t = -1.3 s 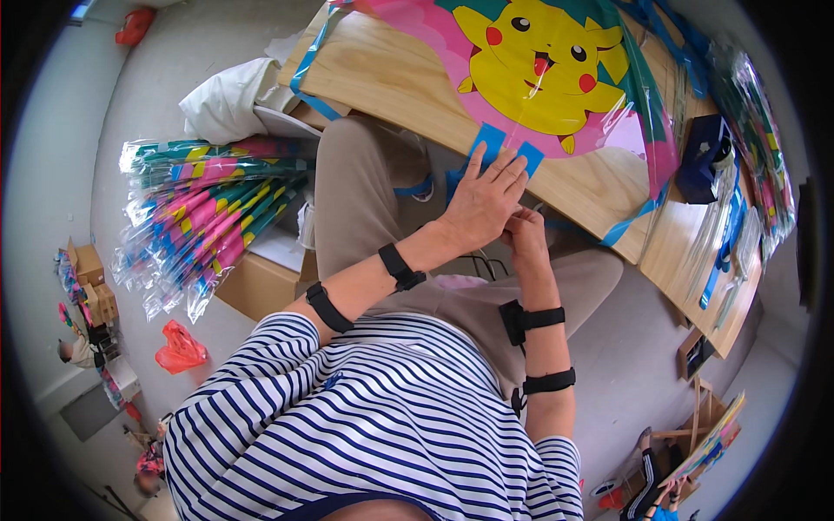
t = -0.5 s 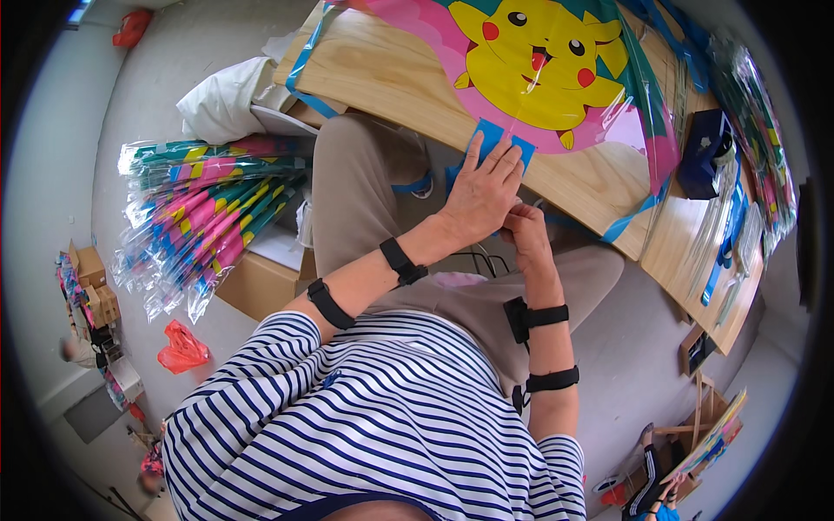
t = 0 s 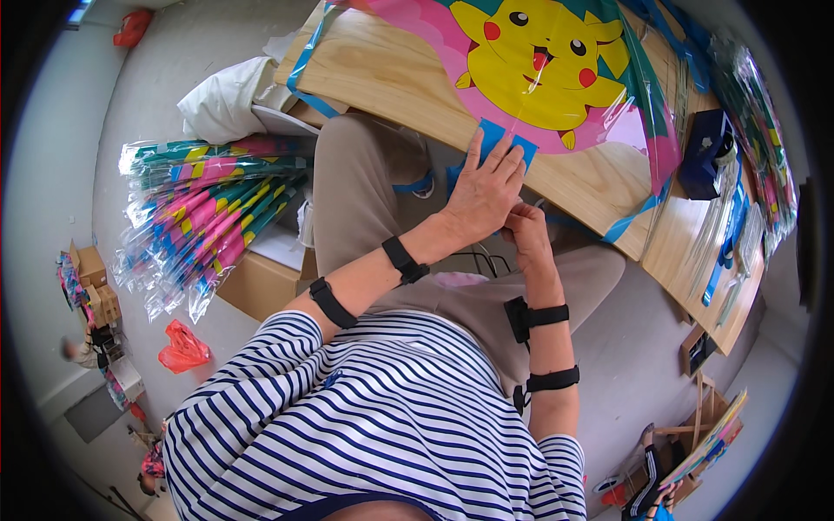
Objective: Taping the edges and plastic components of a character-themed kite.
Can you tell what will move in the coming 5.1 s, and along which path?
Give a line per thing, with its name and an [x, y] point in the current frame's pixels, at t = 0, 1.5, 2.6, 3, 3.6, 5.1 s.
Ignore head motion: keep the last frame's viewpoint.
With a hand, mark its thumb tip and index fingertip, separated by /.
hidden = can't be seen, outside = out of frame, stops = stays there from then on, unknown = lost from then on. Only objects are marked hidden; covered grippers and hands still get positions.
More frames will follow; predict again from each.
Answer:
right hand: [497, 214]/[495, 214] [712, 194]/[707, 192] [700, 197]/[695, 192] [701, 188]/[696, 193] [538, 143]/[538, 135] [532, 129]/[532, 123]

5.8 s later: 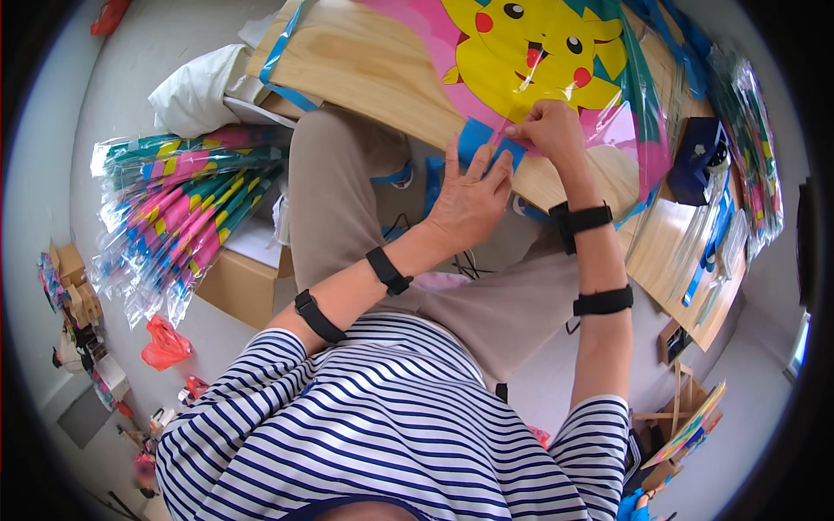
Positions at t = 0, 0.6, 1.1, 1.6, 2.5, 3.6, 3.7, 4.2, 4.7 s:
left hand: [499, 209]/[507, 170] [483, 205]/[495, 166] [482, 206]/[497, 168] [480, 203]/[496, 165] [484, 205]/[498, 167] [500, 208]/[507, 185] [499, 209]/[508, 187] stops
right hand: [514, 129]/[531, 128] [709, 187]/[704, 192] [700, 195]/[695, 193] [688, 212]/[672, 206] [665, 166]/[663, 172] [531, 136]/[529, 137] stops

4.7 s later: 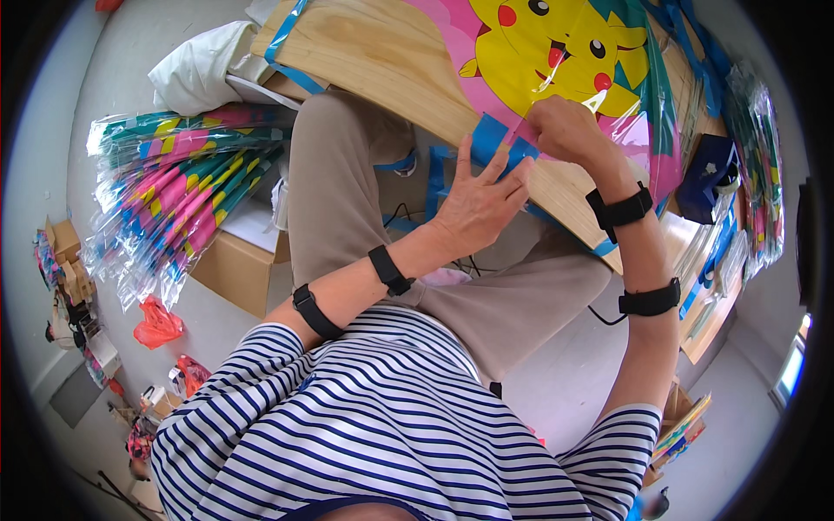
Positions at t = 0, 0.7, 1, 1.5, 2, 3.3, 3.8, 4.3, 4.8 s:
Pikachu kite: [555, 55] [555, 55] [555, 55] [557, 56] [553, 66] [527, 87] [388, 321] [493, 415] [497, 496]
blue kite tail ribbons: [437, 177] [437, 177] [437, 177] [437, 177] [437, 177] [406, 221] outside outside hidden
left hand: [504, 212]/[522, 182] [503, 212]/[521, 180] [504, 210]/[524, 177] [501, 211]/[527, 175] [481, 180]/[497, 138] [454, 153]/[455, 103] unknown
right hand: [547, 135]/[542, 131] [554, 121]/[571, 117] [545, 125]/[561, 130] [538, 109]/[556, 120] [534, 105]/[535, 110] [533, 34]/[536, 35] [606, 251]/[617, 259] [617, 323]/[633, 325] [685, 423]/[689, 459]

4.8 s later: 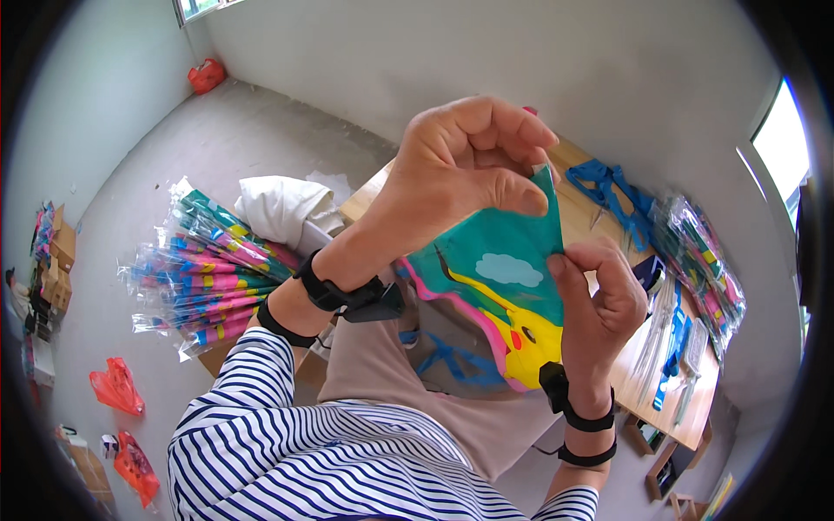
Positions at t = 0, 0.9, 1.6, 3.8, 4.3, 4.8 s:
Pikachu kite: [515, 313] [508, 309] [502, 304] [447, 178] [446, 183] [567, 149]
blue kite tail ribbons: [456, 362] [471, 352] [472, 352] [528, 343] [500, 302] [571, 254]
left hand: [536, 191]/[543, 140] [540, 183]/[543, 138] [541, 215]/[548, 169] outside outside [462, 7]/[461, 9]
right hand: [562, 263]/[568, 262] [558, 258]/[563, 259] [551, 250]/[560, 251] [600, 283]/[598, 274] [528, 231]/[528, 226] [664, 152]/[661, 145]

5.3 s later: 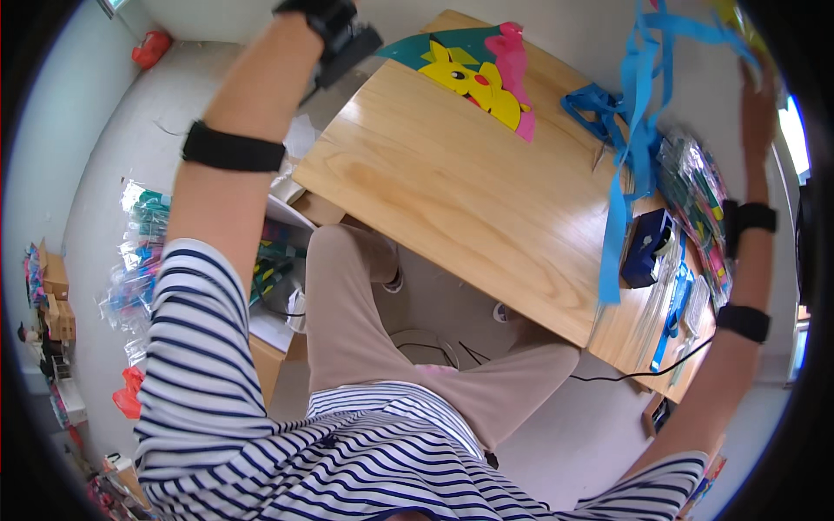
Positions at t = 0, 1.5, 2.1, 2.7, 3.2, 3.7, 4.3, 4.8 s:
blue kite tail ribbons: [639, 111] [600, 216] [600, 216] [600, 216] [601, 233] [641, 286] [659, 308] [693, 280]
left hand: outside [359, 224]/[363, 200] [447, 265]/[454, 233] [501, 301]/[511, 266] [500, 301]/[510, 266] [498, 301]/[511, 267] [517, 302]/[535, 267] [527, 301]/[552, 261]
right hand: [707, 68]/[717, 52] [419, 273]/[437, 233] [422, 264]/[440, 229] [569, 287]/[565, 286] [578, 254]/[575, 253] [695, 295]/[697, 278] [747, 340]/[747, 330] [734, 270]/[741, 248]

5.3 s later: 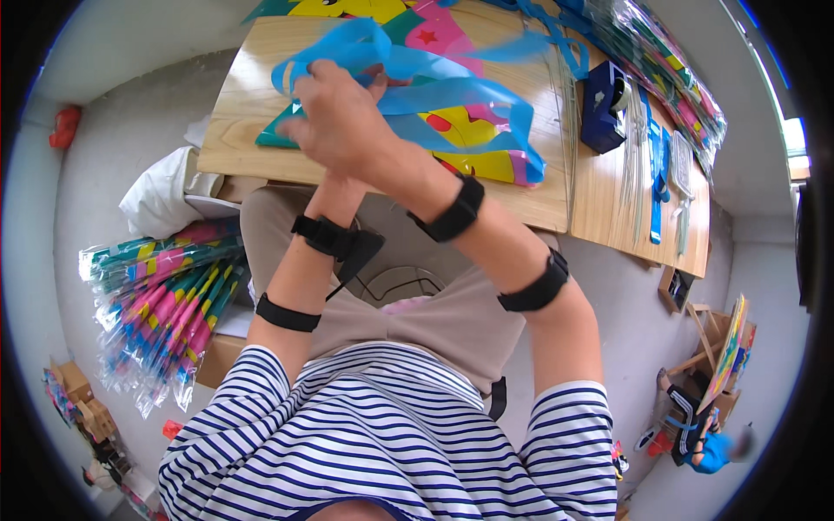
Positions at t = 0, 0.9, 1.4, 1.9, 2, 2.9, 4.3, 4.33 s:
blue kite tail ribbons: [391, 72] [415, 97] [323, 86] [296, 131] [347, 131] [363, 130] [394, 200] [396, 200]
left hand: [385, 82]/[387, 61] [343, 47]/[353, 43] [206, 52]/[209, 48] [209, 122]/[201, 117] [285, 146]/[281, 131] [340, 116]/[338, 105] [396, 229]/[396, 203] [402, 230]/[401, 203]
right hand: [340, 108]/[347, 89] [540, 185]/[539, 169] [540, 184]/[539, 176] [549, 185]/[546, 176] [545, 184]/[545, 176] [542, 180]/[538, 170] stops

